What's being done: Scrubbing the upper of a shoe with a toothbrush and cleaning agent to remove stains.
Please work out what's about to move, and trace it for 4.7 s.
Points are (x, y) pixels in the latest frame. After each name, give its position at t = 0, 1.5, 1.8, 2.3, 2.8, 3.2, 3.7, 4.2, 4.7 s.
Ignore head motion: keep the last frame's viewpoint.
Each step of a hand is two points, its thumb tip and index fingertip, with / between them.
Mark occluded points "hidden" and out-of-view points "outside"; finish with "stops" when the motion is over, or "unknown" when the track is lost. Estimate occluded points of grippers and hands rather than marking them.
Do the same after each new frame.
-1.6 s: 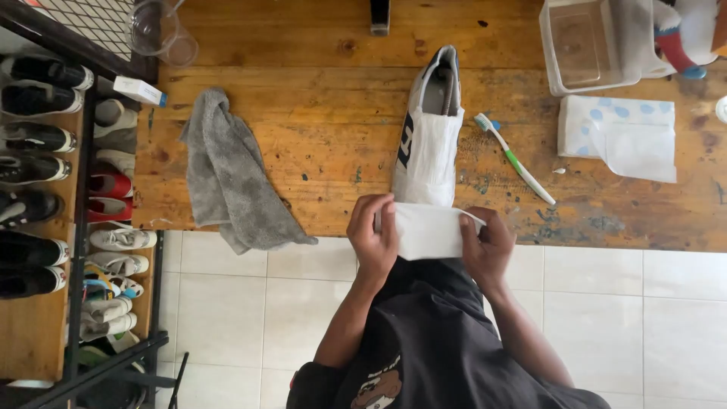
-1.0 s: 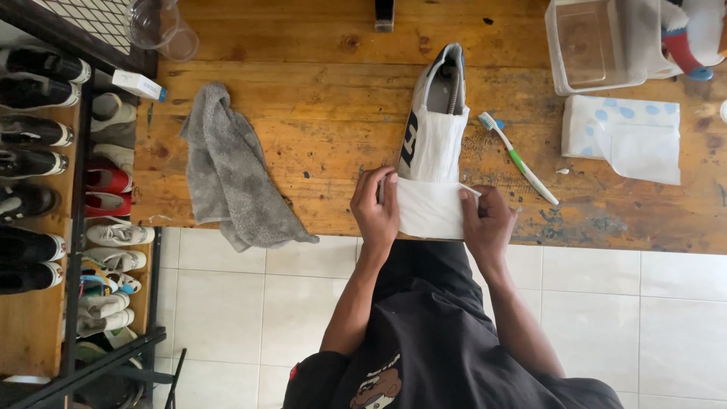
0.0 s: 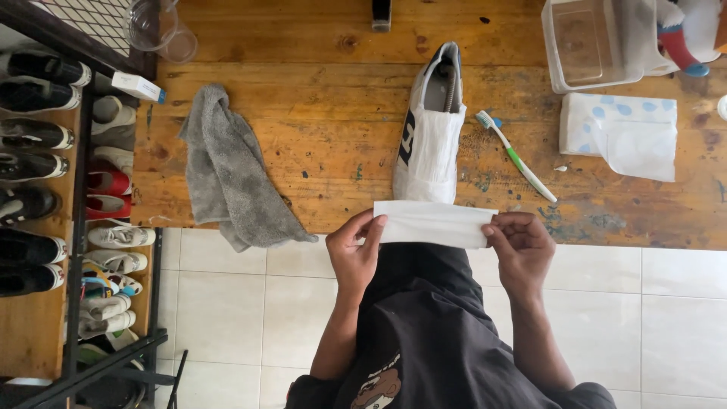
white tissue sheet: (434, 224) (442, 231) (449, 233) (435, 256) (429, 209) (428, 204) stops
left hand: (382, 218)/(381, 210) (399, 244)/(383, 202) (411, 252)/(405, 226) (398, 241)/(400, 241) (395, 177)/(396, 172) (393, 168)/(396, 168) (385, 166)/(378, 160) (413, 204)/(408, 170) (409, 210)/(396, 177)
right hand: (485, 227)/(498, 220) (476, 241)/(481, 230) (481, 247)/(531, 200) (480, 257)/(478, 256) (474, 195)/(476, 197) (467, 186)/(469, 189) (460, 187)/(470, 174) (425, 219)/(452, 175) (429, 212)/(456, 170)

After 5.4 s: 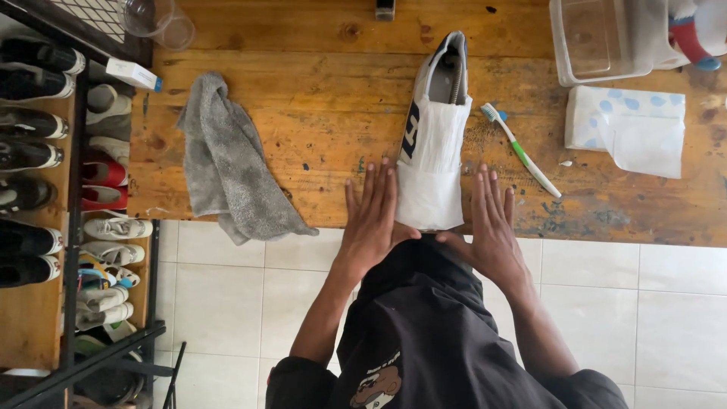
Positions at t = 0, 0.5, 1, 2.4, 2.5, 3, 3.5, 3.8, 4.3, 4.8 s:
white tissue sheet: (429, 199) (426, 198) (430, 199) (430, 199) (430, 199) (430, 199) (430, 199) (430, 199) (429, 194) (435, 176)
left hand: (424, 236)/(394, 169) (427, 228)/(392, 187) (426, 228)/(383, 187) (424, 206)/(397, 164) (427, 209)/(396, 165) (410, 211)/(384, 163) (421, 208)/(401, 159) (410, 223)/(393, 170) (393, 204)/(392, 171) (410, 200)/(394, 177)
right hand: (430, 238)/(476, 173) (414, 251)/(454, 206) (429, 249)/(462, 200) (417, 248)/(458, 185) (455, 234)/(475, 185) (612, 146)/(625, 136) (593, 156)/(628, 132) (440, 232)/(473, 187) (459, 217)/(465, 172) (450, 200)/(472, 186)

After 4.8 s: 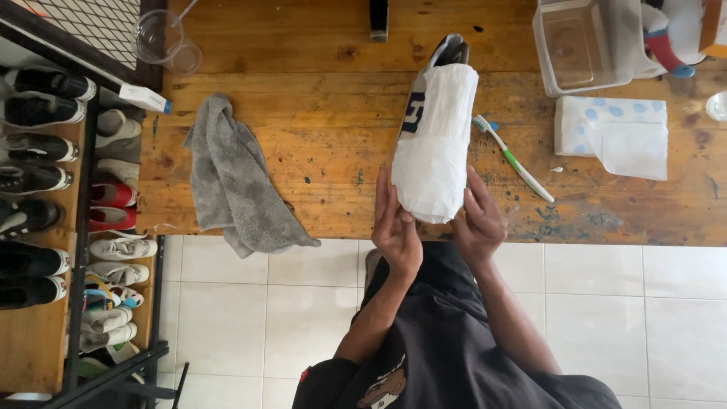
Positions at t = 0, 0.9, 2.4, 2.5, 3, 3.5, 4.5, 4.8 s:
white sneaker with navy logo: (434, 131) (406, 124) (396, 123) (394, 121) (392, 120) (444, 133) (440, 132) (437, 134)
white tissue sheet: (429, 184) (389, 168) (378, 169) (376, 167) (375, 167) (425, 186) (421, 185) (415, 186)
green and white toothbrush: (513, 160) (508, 159) (437, 207) (424, 224) (435, 238) (495, 147) (433, 144) (450, 143)
left hand: (407, 208)/(390, 185) (416, 200)/(346, 173) (399, 201)/(338, 175) (398, 199)/(341, 175) (395, 197)/(337, 175) (436, 225)/(391, 181) (429, 225)/(409, 200) (429, 225)/(405, 202)
right hand: (445, 207)/(466, 192) (513, 179)/(519, 162) (439, 225)/(442, 209) (423, 243)/(427, 227) (438, 252)/(444, 240) (531, 141)/(509, 147) (481, 156)/(434, 141) (496, 135)/(455, 140)

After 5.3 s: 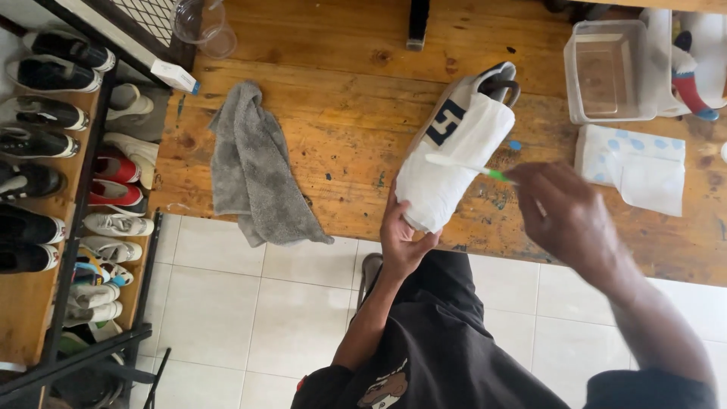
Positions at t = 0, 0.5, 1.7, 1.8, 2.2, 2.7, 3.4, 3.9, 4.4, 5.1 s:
white sneaker with navy logo: (454, 145) (433, 141) (422, 135) (422, 133) (422, 123) (422, 118) (423, 119) (418, 115) (419, 114) (441, 131)
white tissue sheet: (428, 193) (408, 184) (392, 180) (392, 178) (390, 165) (390, 162) (395, 163) (391, 160) (393, 156) (422, 175)
green and white toothbrush: (494, 174) (463, 216) (469, 210) (469, 204) (461, 212) (607, 112) (604, 120) (445, 204) (439, 213) (468, 236)
left hand: (440, 234)/(410, 205) (420, 219)/(370, 178) (405, 211)/(356, 177) (400, 210)/(338, 181) (396, 196)/(337, 168) (392, 194)/(354, 165) (398, 196)/(360, 169) (393, 192)/(352, 170) (394, 186)/(358, 171) (440, 210)/(388, 182)
right hand: (521, 182)/(506, 179) (472, 222)/(465, 217) (476, 223)/(469, 210) (476, 219)/(470, 204) (456, 219)/(460, 209) (607, 120)/(613, 118) (607, 133)/(612, 129) (440, 208)/(439, 200) (434, 221)/(437, 212) (474, 236)/(471, 232)

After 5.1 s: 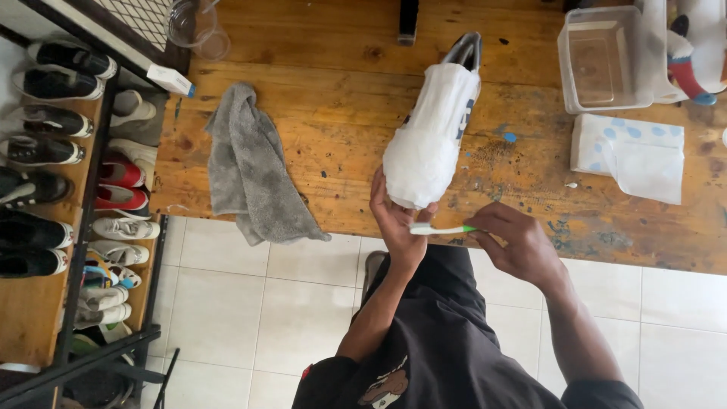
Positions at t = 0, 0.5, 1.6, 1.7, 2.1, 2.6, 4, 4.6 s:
white sneaker with navy logo: (434, 125) (462, 129) (457, 128) (455, 128) (454, 128) (465, 129) stops
white tissue sheet: (417, 169) (441, 178) (440, 180) (439, 181) (438, 178) (448, 180) stops
green and white toothbrush: (465, 229) (505, 201) (463, 132) (459, 119) (494, 95) (499, 117) (529, 106) (654, 94)
left hand: (435, 204)/(383, 177) (455, 213)/(416, 182) (455, 213)/(439, 193) (453, 214)/(441, 195) (451, 212)/(441, 196) (456, 213)/(450, 200) (457, 217)/(453, 200) (457, 215)/(417, 181)
right hand: (470, 229)/(467, 225) (509, 210)/(504, 198) (480, 168)/(457, 145) (463, 140)/(469, 140) (493, 122)/(480, 99) (516, 119)/(497, 113) (543, 106)/(521, 102) (676, 98)/(659, 95)

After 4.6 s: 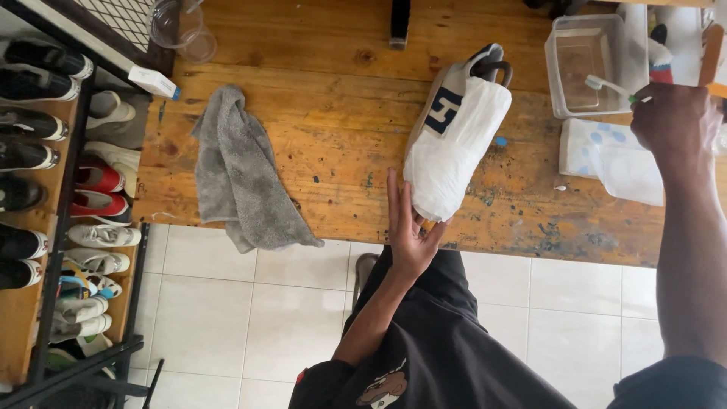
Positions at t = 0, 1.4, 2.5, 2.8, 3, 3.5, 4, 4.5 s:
white sneaker with navy logo: (456, 134) (462, 137) (463, 139) (447, 133) (444, 131) (436, 131) (435, 133) (453, 140)
white tissue sheet: (436, 183) (444, 189) (442, 188) (427, 181) (425, 178) (418, 178) (420, 183) (441, 197)
green and white toothbrush: (632, 99) (477, 147) (469, 207) (477, 202) (480, 204) (469, 216) (478, 190) (494, 179)
left hand: (448, 219)/(408, 186) (449, 222)/(421, 191) (447, 222)/(386, 185) (442, 218)/(395, 178) (437, 219)/(391, 177) (435, 218)/(377, 177) (437, 217)/(381, 183) (463, 247)/(411, 196)
right hand: (651, 103)/(636, 100) (483, 146)/(470, 143) (486, 212)/(486, 212) (500, 198)/(486, 204) (486, 207)/(484, 201) (473, 215)/(469, 218) (480, 194)/(474, 189) (494, 186)/(490, 174)

